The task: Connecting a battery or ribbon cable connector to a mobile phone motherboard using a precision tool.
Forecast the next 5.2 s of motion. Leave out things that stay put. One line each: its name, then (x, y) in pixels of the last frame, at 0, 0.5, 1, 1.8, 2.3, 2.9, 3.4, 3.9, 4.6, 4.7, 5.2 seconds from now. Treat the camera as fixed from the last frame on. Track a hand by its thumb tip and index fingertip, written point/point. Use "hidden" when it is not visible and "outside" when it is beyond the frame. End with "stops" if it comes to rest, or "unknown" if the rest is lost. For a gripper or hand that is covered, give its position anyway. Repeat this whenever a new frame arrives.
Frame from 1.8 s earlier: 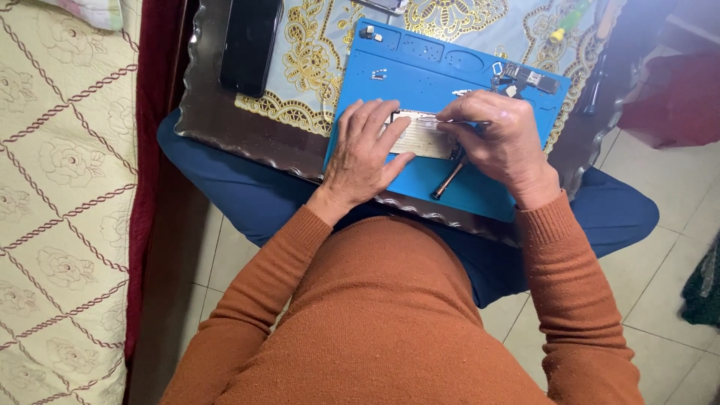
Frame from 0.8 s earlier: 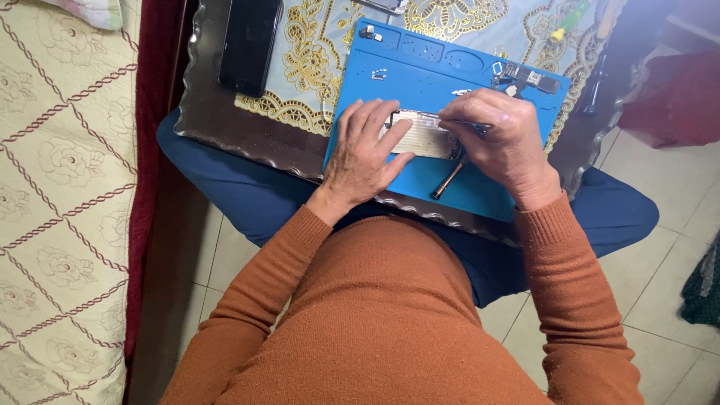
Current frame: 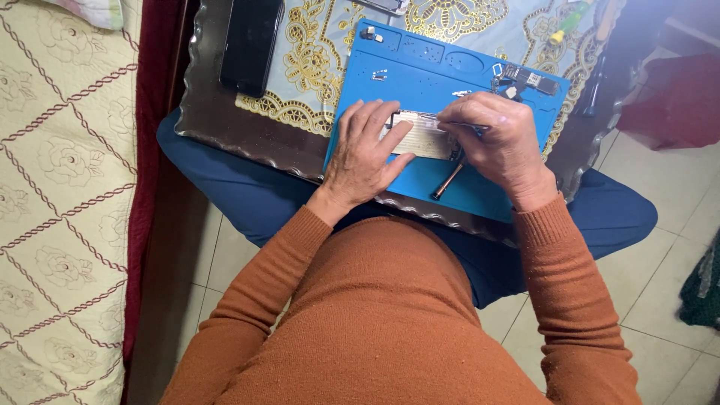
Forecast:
thin metal tweezers: (464, 124) (464, 124) (464, 124) (464, 124) (469, 125) (465, 126) (467, 125) (473, 132) (498, 194) (479, 199) (481, 196)
right hand: (444, 119)/(444, 121) (444, 120)/(443, 122) (443, 120)/(445, 121) (444, 120)/(444, 120) (448, 120)/(447, 121) (446, 121)/(446, 122) (447, 121)/(446, 122) (452, 127)/(450, 128) (504, 188)/(484, 189) (495, 188)/(478, 191) (458, 176)/(447, 184)

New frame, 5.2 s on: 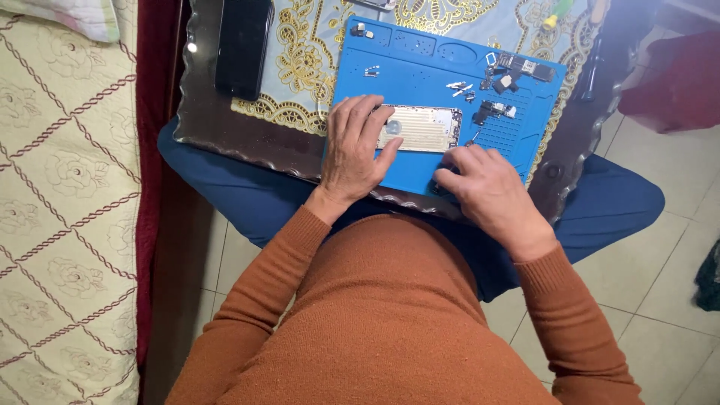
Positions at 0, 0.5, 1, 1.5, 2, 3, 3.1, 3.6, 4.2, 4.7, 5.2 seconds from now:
copper-colored precision screwdriver: (456, 164) (474, 147) (441, 132) (455, 131) (479, 135) (465, 142) (467, 142) (457, 144) (456, 141) (457, 138) (468, 127)
left hand: (402, 137)/(392, 109) (412, 150)/(396, 106) (413, 151)/(396, 105) (404, 137)/(393, 109) (404, 115)/(412, 115) (405, 124)/(409, 131) (399, 120)/(407, 127) (398, 116)/(407, 122) (398, 116)/(407, 124) (397, 115)/(406, 121) (396, 115)/(412, 118)
right hand: (452, 170)/(441, 178) (465, 146)/(471, 137) (441, 134)/(441, 126) (460, 134)/(462, 126) (495, 136)/(499, 131) (471, 141)/(479, 135) (478, 144)/(483, 137) (462, 146)/(467, 138) (457, 141)/(463, 135) (461, 139)/(464, 133) (483, 127)/(479, 124)

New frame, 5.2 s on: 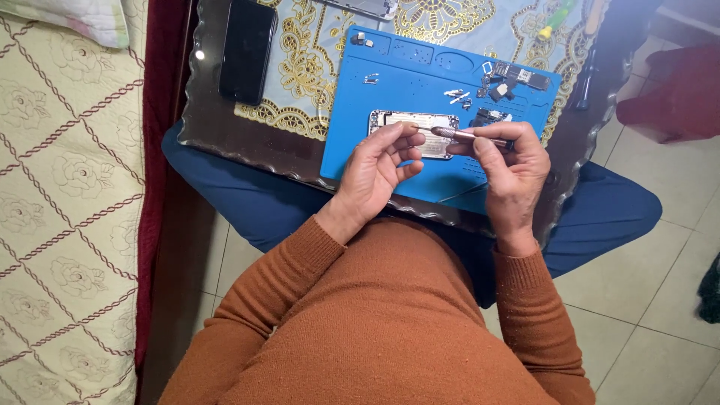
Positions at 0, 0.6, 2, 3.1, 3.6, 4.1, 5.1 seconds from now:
copper-colored precision screwdriver: (466, 136) (452, 124) (435, 115) (433, 116) (435, 116) (438, 122) (453, 132)
left hand: (396, 124)/(412, 127) (388, 152)/(378, 114) (391, 157)/(380, 114) (392, 158)/(379, 116) (392, 156)/(380, 116) (383, 141)/(377, 126) (412, 142)/(409, 133)
right hand: (480, 136)/(477, 133) (457, 122)/(450, 122) (436, 114)/(435, 118) (436, 111)/(432, 117) (437, 111)/(435, 119) (440, 121)/(440, 122) (461, 133)/(461, 128)

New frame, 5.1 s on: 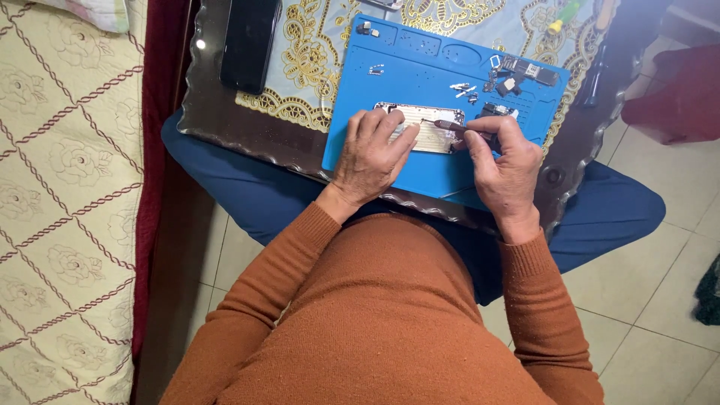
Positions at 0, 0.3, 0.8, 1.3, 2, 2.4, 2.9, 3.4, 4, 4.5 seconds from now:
thin metal tweezers: (472, 188) (472, 188) (472, 188) (472, 188) (472, 188) (472, 188) (472, 188) (472, 188) (472, 188) (494, 183)
copper-colored precision screwdriver: (460, 128) (462, 129) (468, 131) (467, 137) (473, 131) (478, 130) (496, 116) (489, 116) (482, 122) (450, 110)
open silver phone housing: (419, 128) (419, 128) (419, 128) (419, 128) (419, 128) (419, 128) (418, 126) (410, 140) stops
left hand: (417, 137)/(414, 128) (418, 138)/(418, 125) (415, 138)/(411, 131) (421, 127)/(418, 117) (426, 129)/(418, 128) (428, 132)/(421, 127) (416, 132)/(412, 118) (400, 162)/(405, 123) (400, 161)/(402, 120) (404, 160)/(399, 125)
right hand: (468, 130)/(468, 124) (465, 131)/(466, 125) (476, 136)/(475, 130) (474, 139)/(472, 130) (478, 141)/(477, 134) (480, 139)/(479, 133) (485, 130)/(487, 121) (479, 132)/(479, 124) (471, 140)/(477, 135) (461, 192)/(467, 203)

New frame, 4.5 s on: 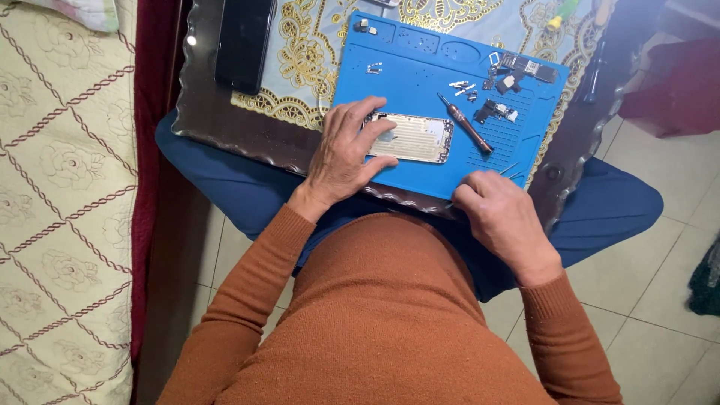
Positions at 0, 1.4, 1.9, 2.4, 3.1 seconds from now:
thin metal tweezers: (491, 181) (430, 148) (434, 128) (437, 127) (444, 135)
right hand: (458, 191)/(464, 202) (415, 142)/(413, 144) (425, 128)/(423, 125) (429, 127)/(424, 121) (425, 132)/(422, 130)

